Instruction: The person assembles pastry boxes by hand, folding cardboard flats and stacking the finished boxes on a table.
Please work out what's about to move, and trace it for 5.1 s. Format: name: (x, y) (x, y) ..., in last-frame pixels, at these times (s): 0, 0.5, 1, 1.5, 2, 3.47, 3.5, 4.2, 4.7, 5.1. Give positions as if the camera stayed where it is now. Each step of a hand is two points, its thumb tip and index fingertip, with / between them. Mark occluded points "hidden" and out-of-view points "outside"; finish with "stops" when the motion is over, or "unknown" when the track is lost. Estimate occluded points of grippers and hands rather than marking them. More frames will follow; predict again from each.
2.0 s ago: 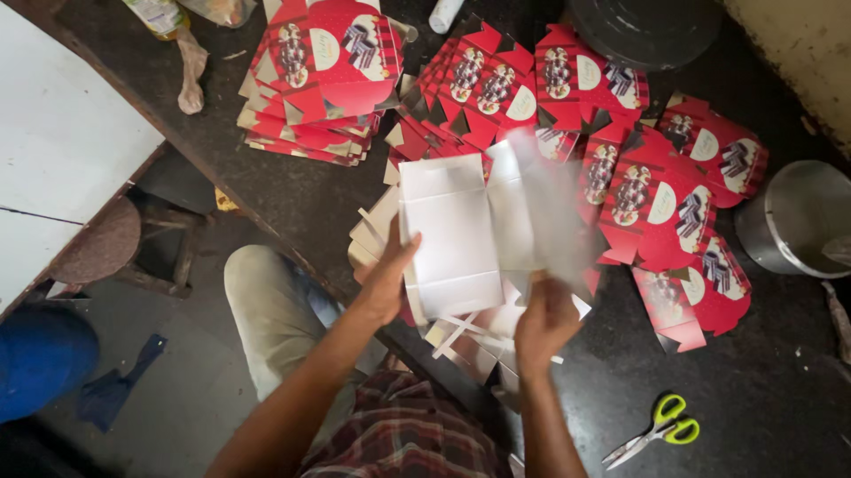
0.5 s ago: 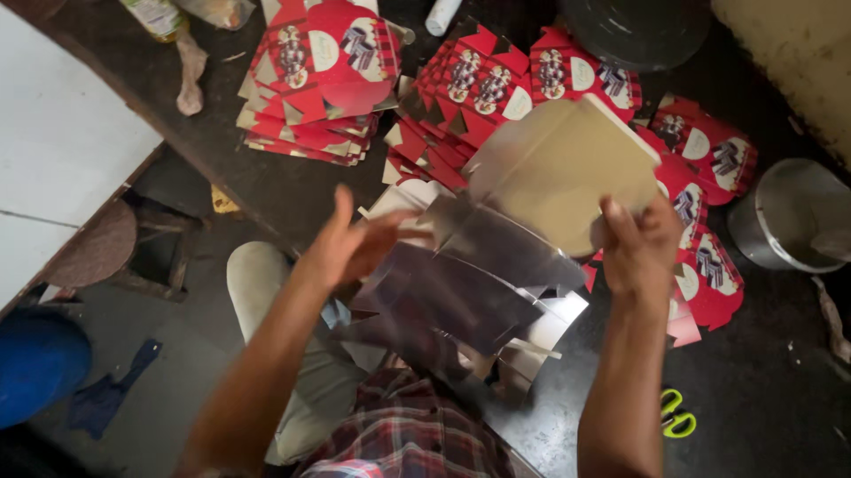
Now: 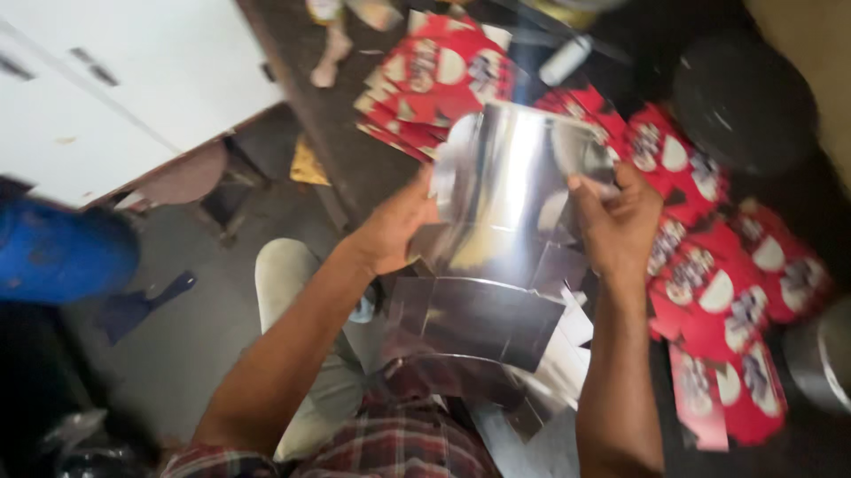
red cardboard pastry box flat with silver lining: (492, 252) (446, 242) (383, 219) (339, 346) (265, 400) (143, 440) (147, 439) (149, 438) (163, 457) (166, 471)
left hand: (427, 175)/(477, 188) (416, 227)/(419, 221) (397, 270)/(369, 223) (329, 352)/(319, 372) (208, 427)/(199, 402) outside outside outside/(120, 474) outside outside/(137, 475)
right hand: (575, 180)/(590, 181) (445, 200)/(446, 178) (345, 296)/(332, 264) (320, 304)/(301, 260) (262, 335)/(242, 333) (167, 353)/(165, 356) (164, 352)/(157, 354) (155, 365)/(146, 362) (158, 389)/(150, 388) (173, 399)/(175, 396)

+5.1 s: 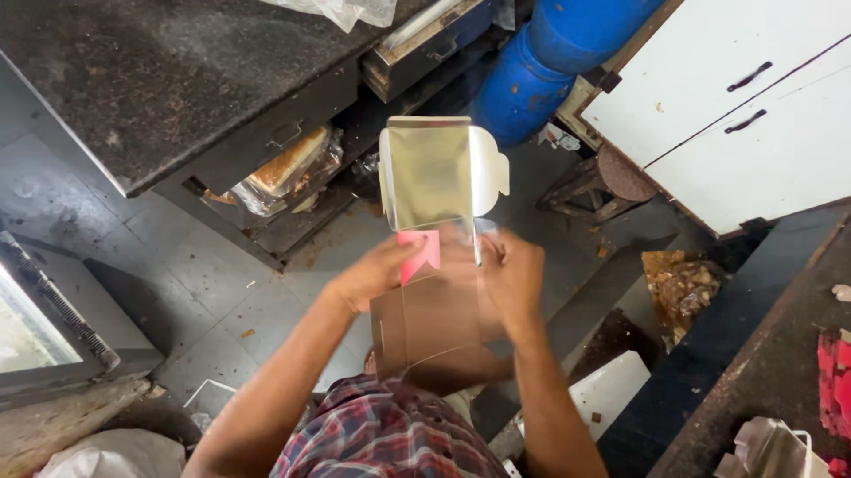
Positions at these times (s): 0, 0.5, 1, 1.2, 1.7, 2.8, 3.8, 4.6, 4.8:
red cardboard pastry box flat with silver lining: (439, 252) (447, 245) (465, 231) (474, 231) (462, 215) (477, 190) (548, 246) (531, 280) (519, 287)
left hand: (417, 234)/(436, 238) (427, 210)/(448, 214) (377, 237)/(448, 234) (404, 252)/(453, 244) (460, 277)/(471, 248) (451, 272)/(466, 255) (464, 332)/(466, 330) (484, 275)/(460, 209) (488, 256)/(483, 241)
right hand: (481, 240)/(482, 242) (512, 249)/(540, 216) (517, 261)/(514, 264) (514, 264)/(511, 261) (479, 280)/(501, 249) (516, 308)/(518, 301) (597, 299)/(585, 272) (569, 312)/(571, 317) (557, 326)/(556, 330)

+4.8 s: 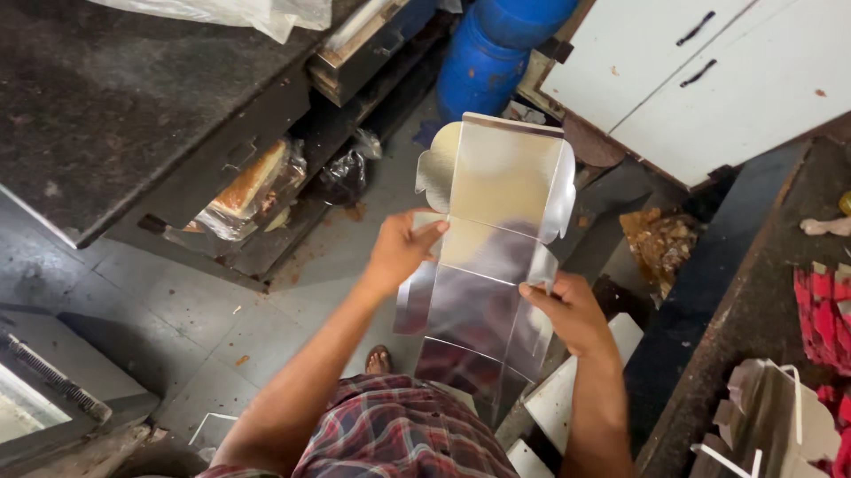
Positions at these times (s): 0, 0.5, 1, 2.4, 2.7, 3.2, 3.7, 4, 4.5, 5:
red cardboard pastry box flat with silver lining: (485, 259) (501, 264) (572, 241) (469, 229) (507, 298) (565, 421) outside outside outside outside
red cardboard pastry box flat with silver lining: (771, 425) (771, 425) (771, 425) (771, 425) (771, 425) (771, 425) (771, 425) (771, 425) (771, 425) outside
left hand: (452, 232)/(446, 218) (453, 230)/(455, 208) (446, 303)/(450, 274) (455, 206)/(471, 208) (485, 241)/(504, 252) (604, 365)/(605, 359) outside outside outside outside
right hand: (526, 293)/(525, 297) (554, 266)/(553, 258) (626, 261)/(627, 257) (481, 290)/(481, 248) (516, 351)/(535, 337) outside outside outside outside outside

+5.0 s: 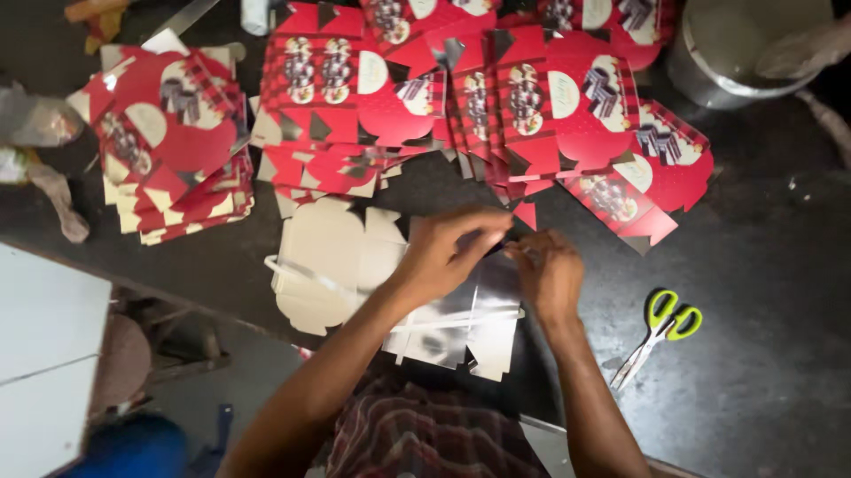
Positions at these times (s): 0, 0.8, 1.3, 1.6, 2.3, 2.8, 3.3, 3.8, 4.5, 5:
red cardboard pastry box flat with silver lining: (396, 287) (388, 210) (377, 226) (381, 245) (379, 243) (376, 238) (413, 218) (413, 295) (430, 293) (406, 317)
left hand: (496, 233)/(503, 219) (262, 330)/(264, 276) (324, 281)/(334, 264) (290, 281)/(319, 277) (308, 316)/(319, 269) (315, 320)/(326, 274) (343, 326)/(351, 289) (338, 335)/(349, 309) (365, 338)/(373, 320) (316, 290)/(333, 271)
right hand: (510, 251)/(521, 244) (609, 240)/(629, 244) (527, 328)/(502, 275) (450, 304)/(442, 271) (483, 306)/(463, 258) (455, 352)/(440, 343) (433, 325)/(450, 293) (419, 266)/(431, 258) (449, 238)/(439, 209) (433, 319)/(409, 318)

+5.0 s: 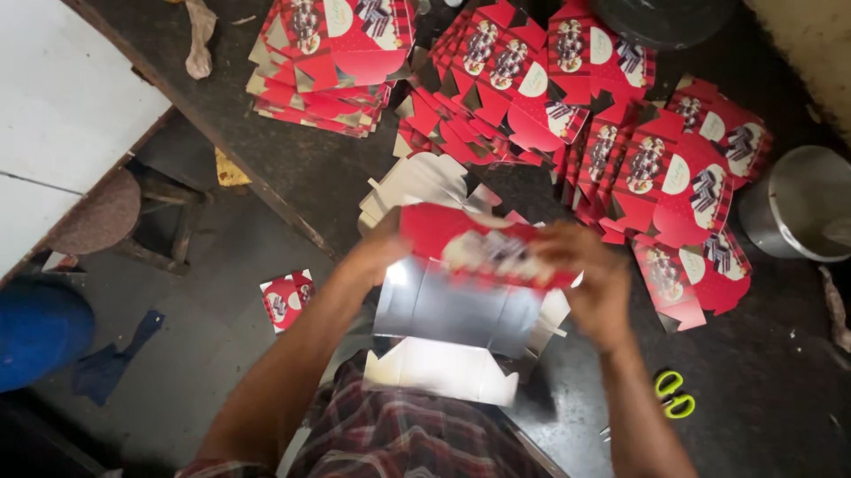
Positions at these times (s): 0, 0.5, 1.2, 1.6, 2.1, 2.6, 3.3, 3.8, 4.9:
red cardboard pastry box flat with silver lining: (465, 285) (460, 278) (461, 273) (463, 271) (442, 271) (439, 267) (441, 272) (454, 261) (542, 232)
left hand: (435, 217)/(438, 212) (429, 233)/(427, 210) (436, 247)/(455, 204) (443, 210)/(440, 210) (450, 218)/(414, 229) (446, 212)/(418, 217) (464, 228)/(445, 224) (440, 203)/(425, 220) (475, 115)/(528, 144)
right hand: (551, 278)/(541, 266) (547, 239)/(544, 230) (548, 168)/(552, 160) (539, 196)/(534, 187) (522, 195)/(509, 205) (536, 191)/(527, 210) (511, 216)/(510, 210) (592, 207)/(565, 211) (594, 265)/(586, 266)

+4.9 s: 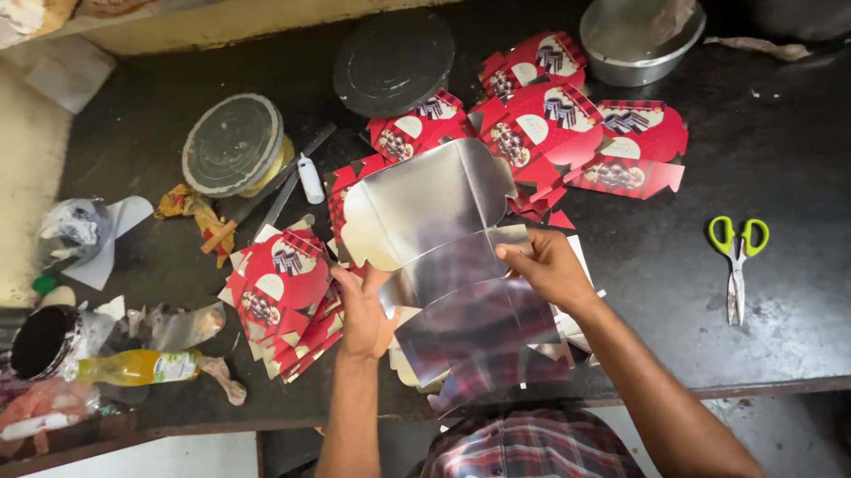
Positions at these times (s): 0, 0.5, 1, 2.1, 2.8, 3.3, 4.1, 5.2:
red cardboard pastry box flat with silver lining: (455, 272) (469, 283) (454, 276) (457, 281) (475, 265) (445, 262) (471, 236) (477, 239)
left hand: (338, 272)/(391, 245) (386, 259)/(407, 230) (408, 245)/(425, 246) (395, 243)/(425, 223) (468, 256)/(468, 246) (435, 254)/(434, 231) (446, 282)/(448, 254) (449, 257)/(457, 254)
right hand: (500, 252)/(500, 256) (505, 245)/(516, 246) (498, 254)/(499, 242) (488, 214)/(487, 219) (477, 196)/(481, 201) (450, 229)/(452, 182) (520, 248)/(545, 266) (503, 305)/(529, 259)

